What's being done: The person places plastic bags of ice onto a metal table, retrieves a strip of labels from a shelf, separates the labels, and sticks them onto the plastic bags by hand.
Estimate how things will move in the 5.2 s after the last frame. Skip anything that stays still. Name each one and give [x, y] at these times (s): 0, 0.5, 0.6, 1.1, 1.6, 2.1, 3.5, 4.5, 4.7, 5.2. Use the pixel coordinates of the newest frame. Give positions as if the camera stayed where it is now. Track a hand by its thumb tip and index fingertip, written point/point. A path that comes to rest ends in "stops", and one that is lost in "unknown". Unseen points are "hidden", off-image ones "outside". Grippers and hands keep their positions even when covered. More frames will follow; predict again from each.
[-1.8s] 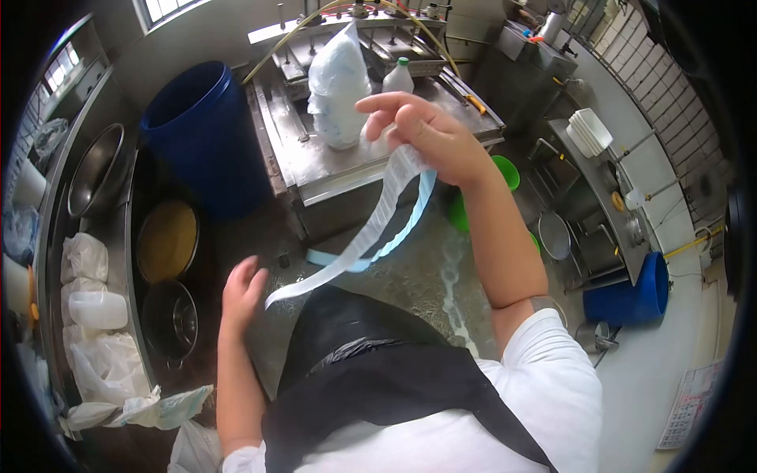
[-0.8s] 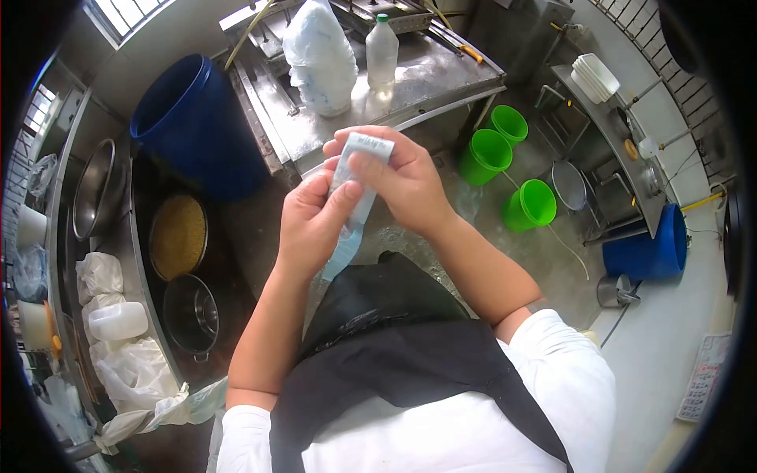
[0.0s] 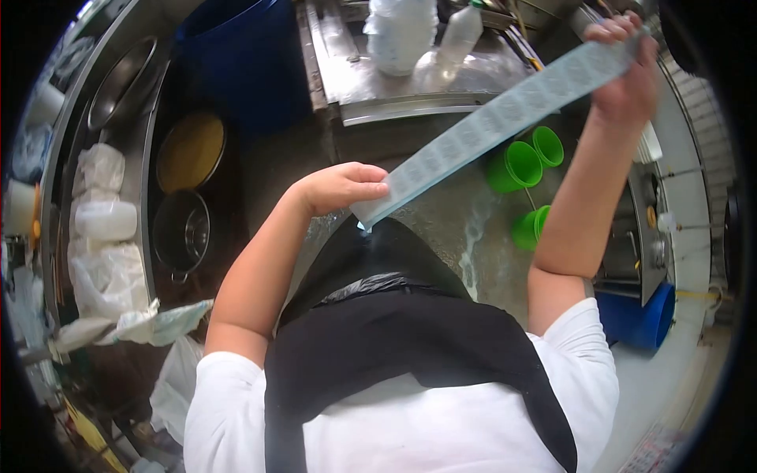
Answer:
long blue-backed label strip: [491, 124] [481, 135] [480, 134] [498, 141] [547, 174] [530, 125] [483, 33] [490, 41] [484, 38] [483, 44]
translucent plastic bag: [402, 26] [402, 26] [402, 26] [402, 26] [402, 26] [402, 26] [402, 26] outside outside [419, 9]
left hand: [388, 187]/[394, 193] [355, 200]/[356, 204] [349, 200]/[351, 204] [344, 199]/[342, 198] [353, 211]/[350, 213] [380, 168]/[369, 165] [471, 16]/[469, 23] outside outside outside
right hand: [653, 39]/[636, 24] [675, 67]/[670, 63] [678, 73]/[674, 68] [686, 99]/[681, 95] [675, 162]/[670, 148] [543, 73]/[527, 77] [487, 31]/[476, 35] [485, 32]/[476, 33] [481, 32]/[472, 33] [480, 39]/[472, 39]

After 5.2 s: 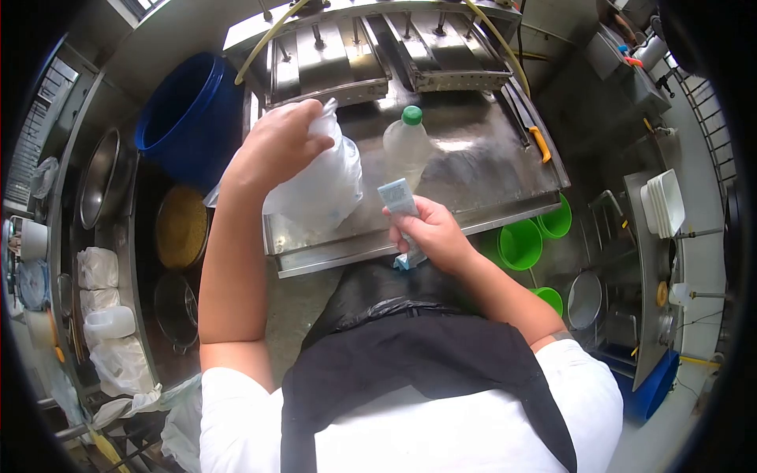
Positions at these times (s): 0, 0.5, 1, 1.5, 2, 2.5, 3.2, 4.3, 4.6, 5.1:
long blue-backed label strip: [402, 221] [377, 201] [368, 210] [372, 216] [378, 212] [356, 201] [363, 208] [315, 197] [310, 194] [367, 185]
translucent plastic bag: [305, 171] [289, 163] [273, 165] [272, 162] [280, 142] [267, 142] [279, 127] [209, 138] [201, 121] [225, 51]
left hand: [326, 145]/[314, 122] [258, 136]/[222, 115] [203, 145]/[202, 138] [245, 172]/[251, 173] [238, 155]/[239, 139] [211, 159]/[211, 139] [223, 149]/[222, 145] [306, 207]/[257, 165] [299, 200]/[252, 160] [304, 205]/[264, 169]
right hand: [396, 215]/[386, 212] [351, 146]/[350, 146] [341, 154]/[344, 159] [338, 152]/[340, 153] [340, 152]/[347, 159] [334, 136]/[336, 136] [345, 142]/[345, 142] [296, 111]/[292, 114] [305, 99]/[294, 101] [429, 44]/[402, 44]

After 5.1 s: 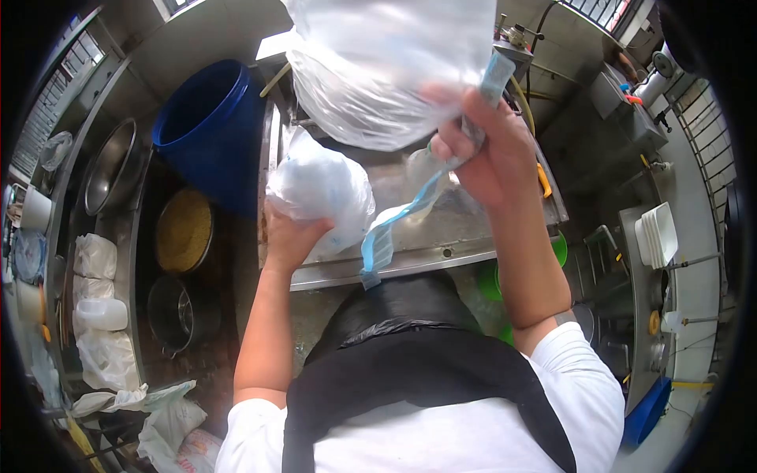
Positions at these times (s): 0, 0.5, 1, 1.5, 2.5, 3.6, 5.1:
long blue-backed label strip: [420, 199] [471, 216] [438, 269] [439, 261] [458, 262] stops
translucent plastic bag: [384, 65] [446, 102] [439, 218] [451, 196] [439, 197] [462, 198] [456, 196]
plastic bottle with green cap: [426, 171] [418, 215] [414, 235] [421, 214] [412, 215] [447, 227] [429, 206]
left hand: [333, 218]/[295, 181] [379, 136]/[398, 138] [393, 220]/[396, 221] [412, 214]/[413, 215] [384, 218]/[389, 223] [450, 211]/[432, 180] [437, 237]/[416, 211]
right hand: [482, 90]/[462, 88] [503, 140]/[492, 138] [454, 219]/[452, 219] [446, 210]/[443, 211] [466, 207]/[462, 211] [463, 219]/[461, 200] [456, 225]/[455, 202]

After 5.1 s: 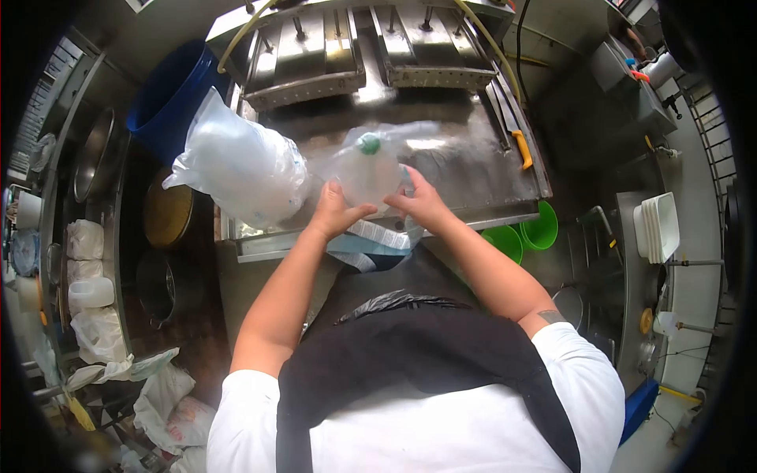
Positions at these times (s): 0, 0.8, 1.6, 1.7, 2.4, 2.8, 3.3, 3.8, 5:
long blue-backed label strip: [384, 240] [512, 270] [433, 229] [434, 233] [406, 227] [422, 221] [390, 234] [394, 232] [394, 240]
translucent plastic bag: [367, 166] [378, 177] [384, 171] [383, 171] [370, 166] stops
plastic bottle with green cap: [368, 175] [380, 187] stops
left hand: [374, 210]/[355, 180] [361, 214]/[327, 191] [349, 170]/[355, 157] [345, 179]/[347, 157] [380, 203]/[363, 172] [352, 216]/[331, 201] [377, 217]/[379, 223] [381, 229]/[383, 219] [363, 222]/[363, 226]
right hand: [386, 197]/[393, 171] [465, 261]/[465, 265] [388, 187]/[395, 150] [389, 194]/[398, 153] [375, 203]/[385, 170] [415, 208]/[411, 205] [386, 240]/[378, 241] [395, 228]/[388, 235] [404, 234]/[397, 219]

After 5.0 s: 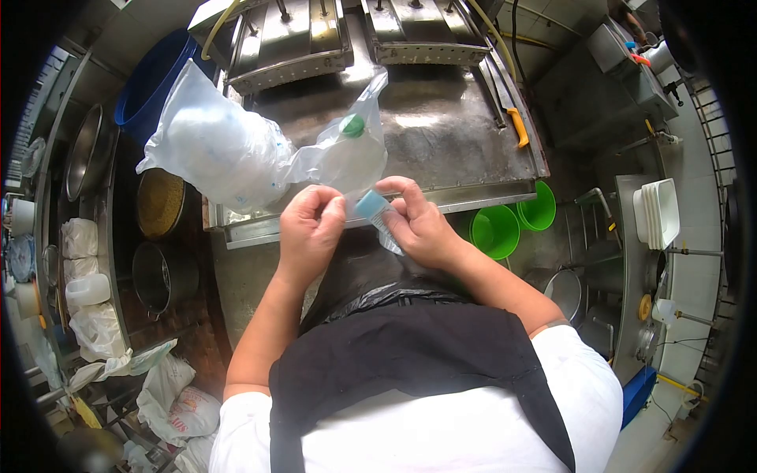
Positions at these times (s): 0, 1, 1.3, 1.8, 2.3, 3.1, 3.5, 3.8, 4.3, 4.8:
long blue-backed label strip: [378, 219] [384, 221] [423, 214] [410, 181] [399, 203] [400, 201] [381, 206] [378, 205] [393, 199] [392, 201]
translucent plastic bag: [348, 148] [348, 148] [348, 148] [357, 135] [349, 158] [353, 154] [348, 157] [350, 156] [348, 154] [359, 158]
small clear printed label: hidden [370, 204] [368, 171] [370, 156] [346, 177] [348, 157] [352, 157] [350, 157] [348, 151] [346, 144]
left hand: [344, 201]/[344, 205] [360, 198]/[359, 194] [353, 173]/[353, 170] [372, 159]/[369, 157] [337, 179]/[334, 177] [342, 159]/[338, 160] [342, 160]/[337, 160] [343, 158]/[337, 156] [324, 175]/[307, 179] [373, 201]/[355, 162]
right hand: [389, 213]/[381, 197] [394, 216]/[376, 209] [432, 169]/[421, 162] [383, 113]/[365, 107] [384, 148]/[371, 138] [403, 160]/[397, 152] [366, 156]/[371, 153] [365, 155]/[371, 151] [389, 156]/[396, 150] [375, 187]/[380, 152]

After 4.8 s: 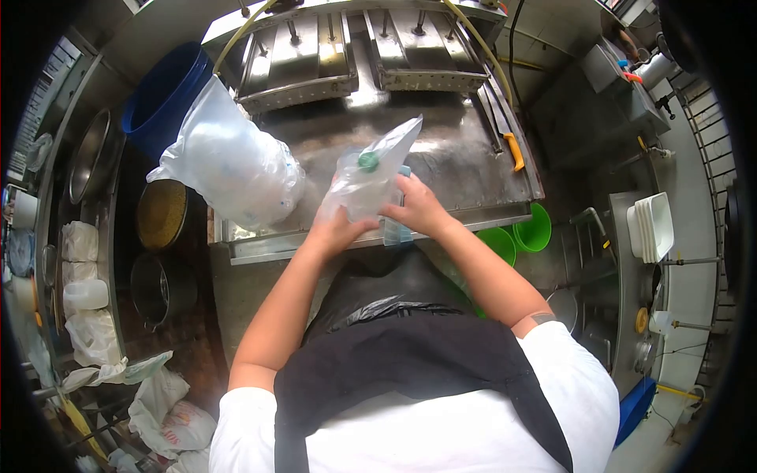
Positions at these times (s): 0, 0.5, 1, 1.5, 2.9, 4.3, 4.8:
long blue-backed label strip: [395, 222] [401, 216] [381, 235] [374, 233] [382, 228] [401, 207] [398, 211]
translucent plastic bag: [365, 181] [353, 157] [353, 155] [353, 155] [353, 155] hidden hidden
translucent plastic bag: [225, 160] [225, 160] [225, 160] [225, 160] [196, 121] [344, 140] [346, 168]
plastic bottle with green cap: [368, 189] [354, 167] stops
left hand: [377, 223]/[361, 185] [340, 201]/[320, 183] [372, 221]/[375, 223] [364, 216]/[367, 219] [134, 139]/[136, 138] [311, 153]/[317, 161] [318, 184]/[325, 177]
right hand: [380, 210]/[385, 176] [399, 196]/[398, 184] [383, 247]/[377, 246] [373, 250]/[364, 238] [362, 233]/[354, 221] [379, 128]/[380, 136] [391, 167]/[388, 176]

